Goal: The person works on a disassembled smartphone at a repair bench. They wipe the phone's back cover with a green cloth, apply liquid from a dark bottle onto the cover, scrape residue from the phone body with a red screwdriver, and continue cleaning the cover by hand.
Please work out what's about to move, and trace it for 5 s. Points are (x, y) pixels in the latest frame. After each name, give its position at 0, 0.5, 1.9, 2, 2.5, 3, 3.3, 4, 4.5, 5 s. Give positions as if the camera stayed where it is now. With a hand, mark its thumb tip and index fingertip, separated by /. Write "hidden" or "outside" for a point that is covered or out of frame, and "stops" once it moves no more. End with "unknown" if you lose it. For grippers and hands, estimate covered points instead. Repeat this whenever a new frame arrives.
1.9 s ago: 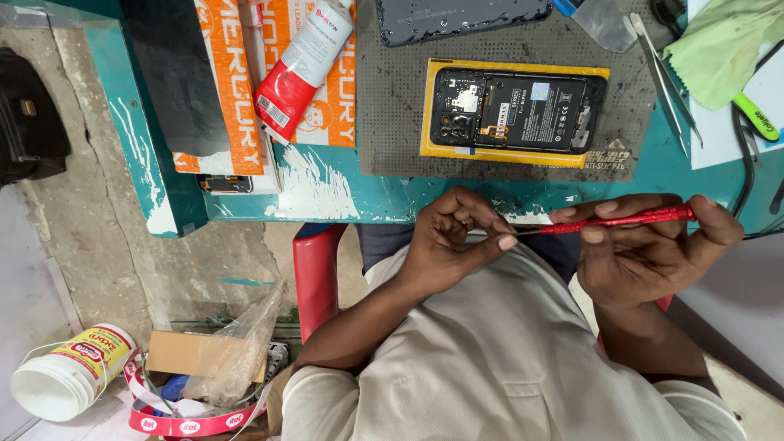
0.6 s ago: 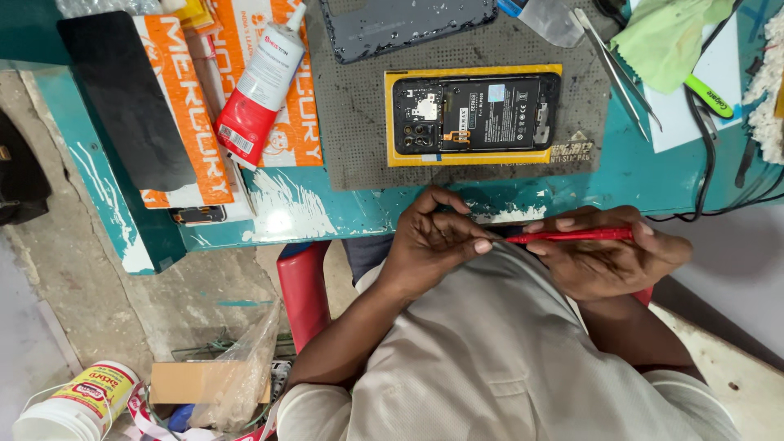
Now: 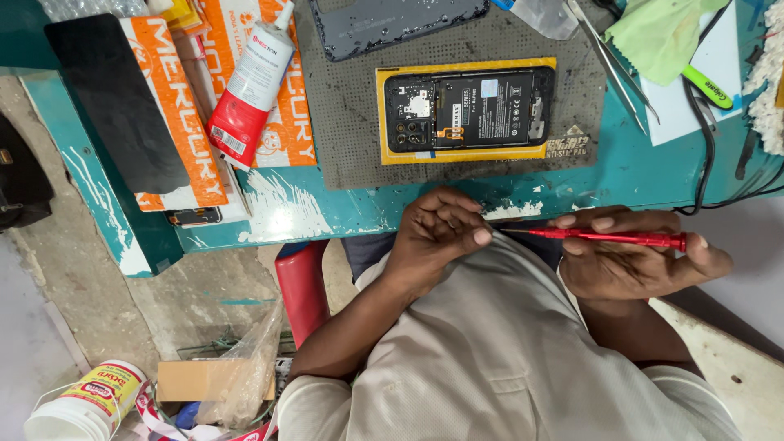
red screwdriver: (600, 236) (598, 241) (602, 239) (614, 235) (633, 203) (624, 192) (618, 194) (584, 206) (602, 178) (606, 149)
left hand: (483, 234)/(474, 208) (491, 244)/(482, 211) (498, 236)/(484, 202) (492, 228)/(484, 200) (457, 186)/(464, 176) (461, 193)/(460, 177) (476, 213)/(469, 188) (491, 231)/(482, 205) (364, 154)/(353, 127) outside
right hand: (587, 243)/(688, 240) (562, 244)/(679, 244) (589, 239)/(689, 235) (604, 233)/(708, 232) (620, 192)/(731, 184) (608, 185)/(712, 178) (605, 189)/(712, 174) (554, 199)/(669, 174) (579, 174)/(677, 155) (584, 153)/(681, 133)

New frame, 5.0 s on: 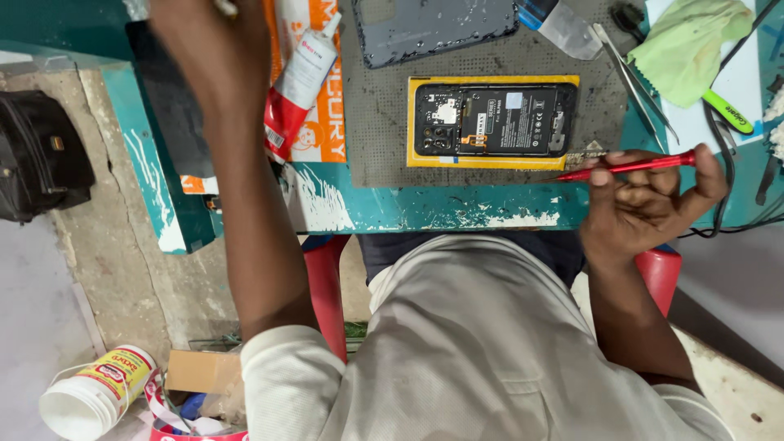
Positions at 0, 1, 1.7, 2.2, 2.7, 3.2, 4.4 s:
red screwdriver: (625, 167) (608, 49) stops
opened black smartphone: (495, 120) (498, 120) (484, 123) (466, 128) (458, 129) (503, 38) (558, 24)
flat yellow packet: (491, 124) (495, 125) (482, 128) (463, 135) (457, 136) (503, 43) (499, 26)
gray phone back cover: (435, 23) (435, 23) (435, 23) (446, 10) outside (417, 108) (423, 111)
left hand: outside (456, 164)/(445, 133) (469, 173)/(454, 106) (456, 58)/outside (450, 49)/outside (438, 175)/(479, 137) (462, 152)/(378, 96)
right hand: (604, 174)/(702, 159) (520, 164)/(530, 130) (490, 195)/(526, 139) (477, 204)/(501, 155) (479, 183)/(497, 137) (502, 120)/(542, 75) (541, 63)/(571, 6)

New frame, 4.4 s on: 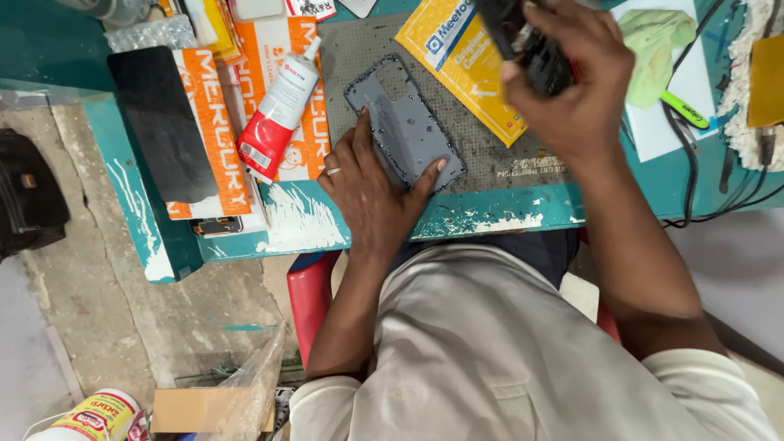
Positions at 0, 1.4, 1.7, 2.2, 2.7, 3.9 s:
opened black smartphone: (524, 39) (495, 103) (500, 103) (513, 105) (521, 99) (503, 96)
gray phone back cover: (404, 125) (409, 140) stops
left hand: (444, 163)/(359, 114) (494, 124)/(495, 92) (499, 125)/(499, 92) (512, 123)/(509, 87) (515, 119)/(511, 81) (505, 116)/(502, 88)
right hand: (512, 75)/(534, 22) (516, 126)/(507, 90) (519, 125)/(512, 90) (536, 122)/(520, 102) (542, 116)/(523, 104) (522, 114)/(505, 96)

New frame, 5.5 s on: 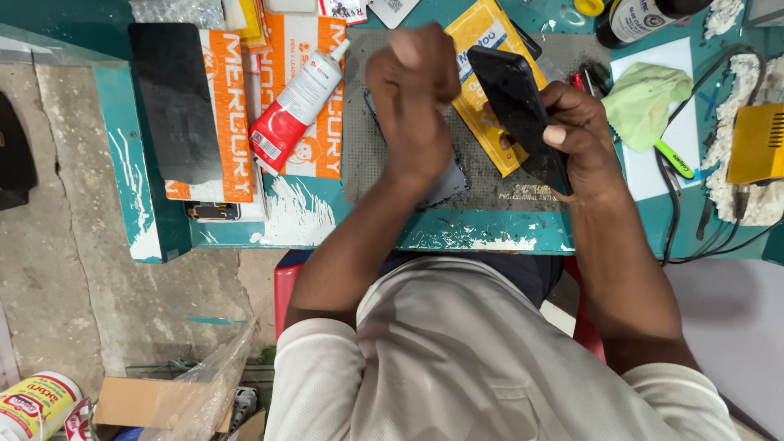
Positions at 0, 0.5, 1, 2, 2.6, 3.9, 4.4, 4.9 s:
opened black smartphone: (523, 110) (525, 112) (507, 87) stops
gray phone back cover: (443, 178) (443, 178) (443, 178) (443, 178) (429, 140) (407, 163) (406, 159) (410, 164)
dark brown bottle: (643, 17) (643, 17) (643, 17) hidden hidden (653, 77) (620, 160) (610, 156)
left hand: (449, 56)/(440, 91) (434, 149)/(408, 162) (400, 180)/(360, 207) (414, 225)/(417, 198) (402, 209)/(379, 163) (416, 207)/(389, 145) (419, 200)/(380, 130) (423, 204)/(390, 140)
right hand: (551, 134)/(528, 116) (555, 133)/(533, 118) (514, 133)/(527, 96) (481, 202)/(487, 182) (451, 208)/(458, 181) (638, 93)/(686, 66) (591, 189)/(576, 196) (576, 192)/(563, 194)

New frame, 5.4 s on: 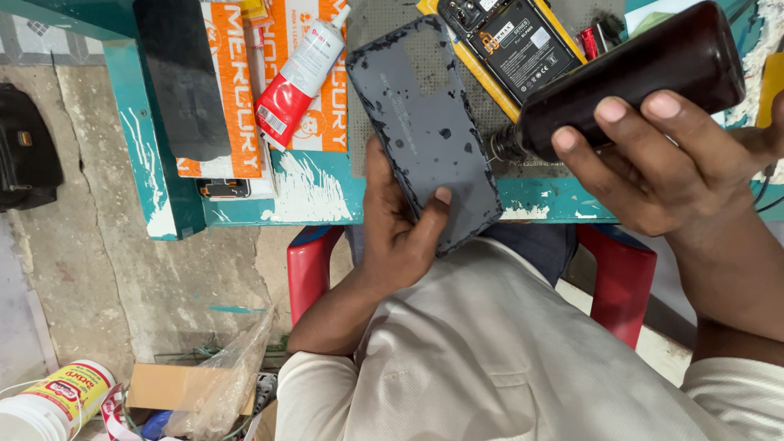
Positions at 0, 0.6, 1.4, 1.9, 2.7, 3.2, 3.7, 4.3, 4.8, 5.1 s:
gray phone back cover: (424, 135) (450, 157) (391, 176) (444, 179) (440, 179) (424, 156) (402, 132) (372, 107) (375, 136) (376, 133)
dark brown bottle: (625, 83) (640, 60) (689, 34) (607, 57) (597, 63) (586, 80) (575, 111) (567, 125) (628, 107) (654, 125)
left hand: (441, 187)/(413, 130) (456, 208)/(437, 145) (392, 151)/(385, 140) (446, 147)/(449, 138) (447, 147)/(449, 141) (424, 124)/(426, 121) (396, 101)/(397, 94) (349, 95)/(335, 85) (313, 113)/(335, 59) (322, 123)/(311, 59)
right hand: (577, 145)/(565, 139) (603, 88)/(575, 96) (638, 88)/(722, 26) (603, 99)/(574, 80) (584, 112)/(565, 104) (560, 120)/(543, 107) (541, 145)/(524, 132) (536, 154)/(522, 139) (580, 155)/(626, 84) (609, 148)/(685, 106)

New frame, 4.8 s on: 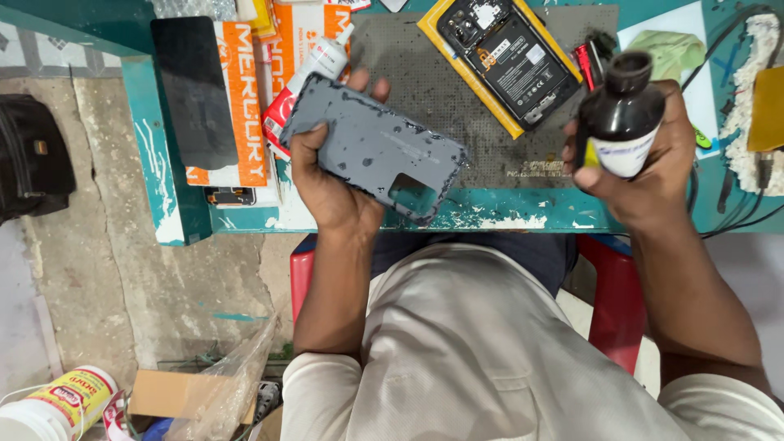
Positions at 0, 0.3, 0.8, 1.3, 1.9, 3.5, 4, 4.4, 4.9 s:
gray phone back cover: (377, 147) (378, 144) (383, 143) (386, 143) (386, 152) (406, 151) (425, 135) (426, 130) (429, 129)
dark brown bottle: (622, 120) (648, 137) (634, 175) (616, 176) (627, 142) hidden hidden hidden hidden
metal tweezers: (605, 87) (605, 87) (605, 87) (605, 87) (605, 87) (605, 87) (625, 101) (673, 71) (602, 124)
left hand: (317, 124)/(339, 73) (325, 134)/(316, 73) (337, 139)/(307, 75) (342, 139)/(312, 76) (342, 144)/(316, 75) (403, 126)/(340, 66) (416, 155)/(359, 85) (415, 151)/(398, 112) (465, 201)/(456, 162)
right hand: (576, 166)/(620, 98) (604, 159)/(676, 120) (612, 198)/(593, 206) (599, 206)/(581, 213) (610, 167)/(586, 172) (660, 77)/(675, 77) (627, 156)/(638, 146) (707, 103)/(719, 91) (612, 137)/(603, 125)

